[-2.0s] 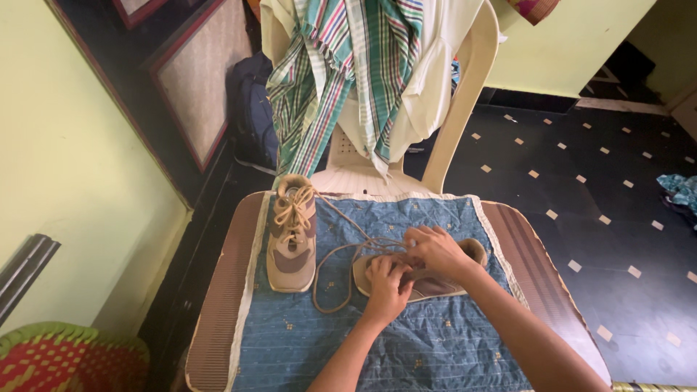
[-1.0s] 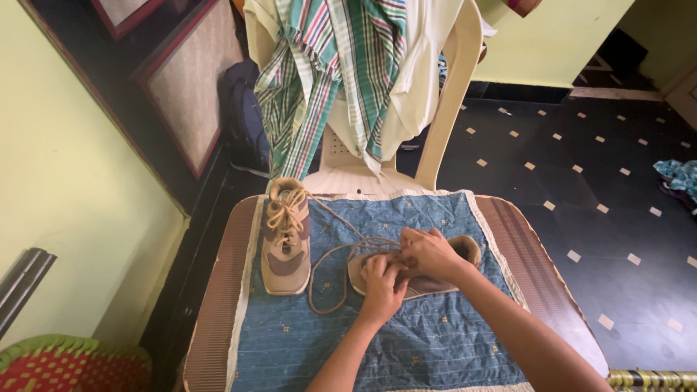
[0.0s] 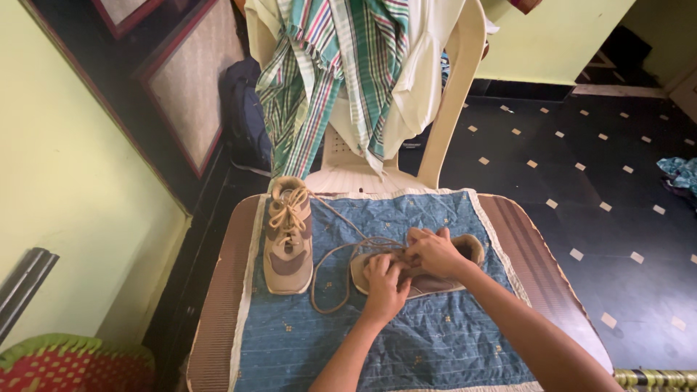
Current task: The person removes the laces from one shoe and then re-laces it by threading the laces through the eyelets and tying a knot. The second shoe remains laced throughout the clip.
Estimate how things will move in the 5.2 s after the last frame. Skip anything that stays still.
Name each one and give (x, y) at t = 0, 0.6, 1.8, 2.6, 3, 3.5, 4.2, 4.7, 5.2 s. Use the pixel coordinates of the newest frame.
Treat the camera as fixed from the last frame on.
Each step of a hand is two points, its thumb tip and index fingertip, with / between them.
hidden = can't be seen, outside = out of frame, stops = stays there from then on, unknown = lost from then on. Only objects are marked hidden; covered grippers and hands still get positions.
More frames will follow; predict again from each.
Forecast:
tan shoelace: (351, 246) (351, 245) (351, 245) (352, 247) (351, 247) (352, 246) (352, 247) (354, 247) (369, 251)
left hand: (410, 280)/(407, 266) (409, 276)/(408, 265) (408, 277)/(405, 265) (405, 275)/(401, 262) (405, 275)/(401, 263) (405, 275)/(400, 264) (401, 275)/(399, 265) stops
right hand: (414, 265)/(410, 265) (418, 263)/(412, 264) (415, 267)/(411, 263) (414, 267)/(413, 265) (413, 264)/(409, 265) (409, 269)/(407, 266) (420, 273)/(429, 279) (405, 279)/(411, 282) (422, 329)/(431, 343)

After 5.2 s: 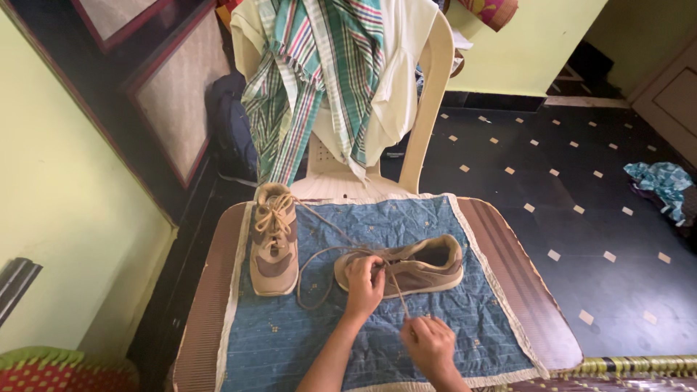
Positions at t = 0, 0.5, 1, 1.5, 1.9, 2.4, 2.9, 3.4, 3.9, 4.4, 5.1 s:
tan shoelace: (354, 249) (360, 252) (359, 251) (389, 266) (405, 284) (393, 279) (392, 297) (393, 301) (396, 302) (399, 305) (384, 308)
left hand: (383, 271)/(379, 261) (383, 272)/(383, 266) (392, 282)/(385, 264) (394, 282)/(385, 260) (393, 280)/(384, 261) (391, 280)/(383, 260) (390, 282)/(380, 258) (380, 278)/(373, 258) stops
right hand: (406, 322)/(414, 334) (472, 304)/(477, 307) (399, 278)/(406, 272) (434, 334)/(433, 333) (436, 313)/(435, 312) (401, 295)/(399, 292) (408, 342)/(412, 341) (396, 293)/(403, 291) (408, 362)/(412, 363) (394, 285)/(400, 289) (396, 351)/(400, 345)

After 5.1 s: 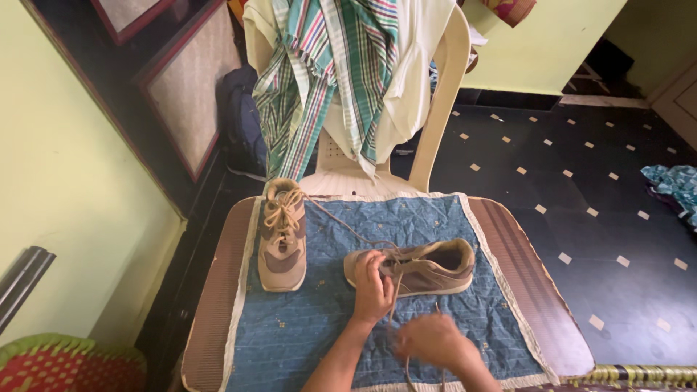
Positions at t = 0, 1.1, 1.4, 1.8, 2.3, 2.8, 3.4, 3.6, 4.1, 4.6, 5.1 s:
tan shoelace: (393, 308) (404, 271) (399, 252) (406, 257) (428, 280) (430, 288) (407, 267) (394, 285) (406, 260) stops
left hand: (387, 276)/(382, 255) (385, 253)/(388, 249) (358, 221)/(362, 218) (371, 224)/(381, 207) (435, 250)/(440, 212) (418, 242)/(402, 199) (414, 320)/(410, 310) (354, 269)/(346, 267) (405, 275)/(404, 260) stops
right hand: (405, 352)/(409, 346) (417, 287)/(418, 266) (420, 287)/(419, 268) (419, 285)/(418, 266) (417, 271)/(413, 254) (434, 284)/(428, 284) (445, 242)/(438, 239) (441, 236)/(439, 232) (424, 246)/(420, 245) (415, 257)/(416, 252) (414, 260)/(414, 256)

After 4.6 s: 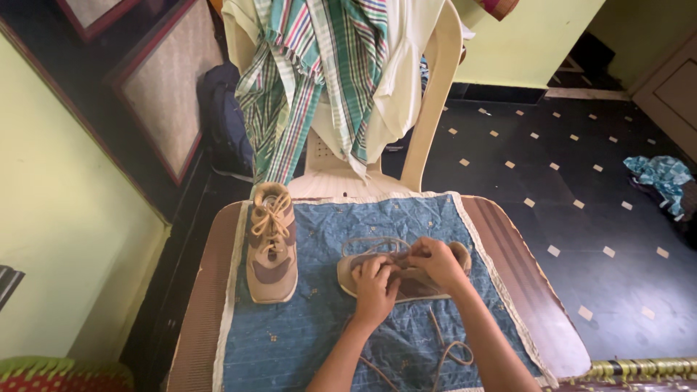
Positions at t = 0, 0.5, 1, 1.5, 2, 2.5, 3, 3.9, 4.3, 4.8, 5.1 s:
tan shoelace: (399, 265) (399, 265) (400, 269) (402, 269) (402, 268) (403, 270) (403, 268) (405, 273) (405, 278) (443, 309) (433, 316)
right hand: (409, 261)/(410, 256) (408, 265)/(409, 260) (412, 267)/(411, 264) (411, 268)/(411, 264) (411, 267)/(410, 263) (409, 267)/(410, 264) (407, 269)/(405, 267) (412, 275)/(423, 279) (406, 282)/(412, 284) (513, 347)/(512, 349) (486, 351)/(495, 354)

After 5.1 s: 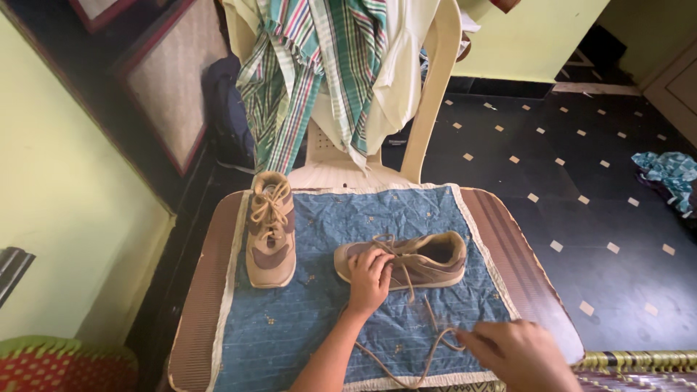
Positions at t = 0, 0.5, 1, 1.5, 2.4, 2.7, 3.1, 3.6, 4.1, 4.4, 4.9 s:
tan shoelace: (419, 302) (405, 310) (417, 313) (433, 313) (405, 304) (389, 319) (414, 300) (431, 308) (415, 303) (409, 300) (407, 294)
left hand: (391, 265)/(392, 255) (389, 266)/(391, 256) (389, 268)/(390, 256) (393, 279)/(388, 260) (363, 350)/(367, 348) (362, 304)/(360, 299) (334, 272)/(333, 271) (374, 327)/(372, 323) (377, 276)/(382, 275) (395, 253)/(392, 247) (396, 251)/(389, 250)
right hand: (468, 334)/(478, 338) (400, 275)/(405, 278) (431, 351)/(438, 351) (495, 286)/(491, 269) (402, 338)/(394, 305) (396, 341)/(386, 300) (523, 294)/(508, 272) (560, 257)/(558, 249) (463, 244)/(448, 241) (443, 224)/(416, 226) (448, 254)/(430, 243)

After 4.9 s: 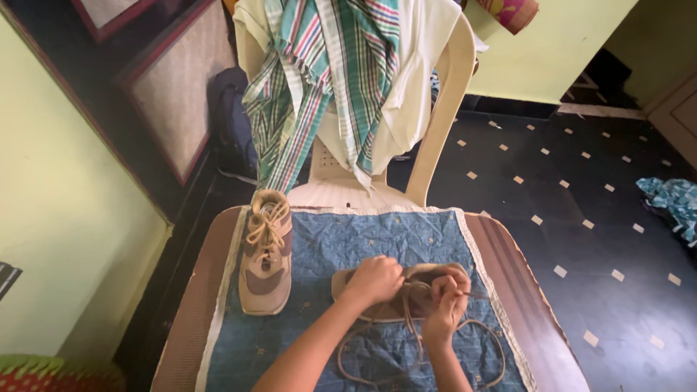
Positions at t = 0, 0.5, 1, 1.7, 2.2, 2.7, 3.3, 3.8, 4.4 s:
tan shoelace: (414, 330) (424, 341) (412, 335) (411, 330) (414, 330) (413, 331) (409, 330) (406, 330) (411, 333)
left hand: (402, 279)/(395, 277) (399, 271)/(392, 274) (397, 280)/(394, 277) (394, 272)/(390, 271) (395, 280)/(394, 275) (393, 271)/(390, 273) stops
right hand: (460, 290)/(440, 274) (470, 298)/(461, 291) (428, 276)/(418, 277) (422, 280)/(419, 274) (425, 279)/(422, 275) (416, 283)/(414, 274) (412, 283)/(417, 274) (409, 280)/(412, 279) (406, 279)/(410, 279)

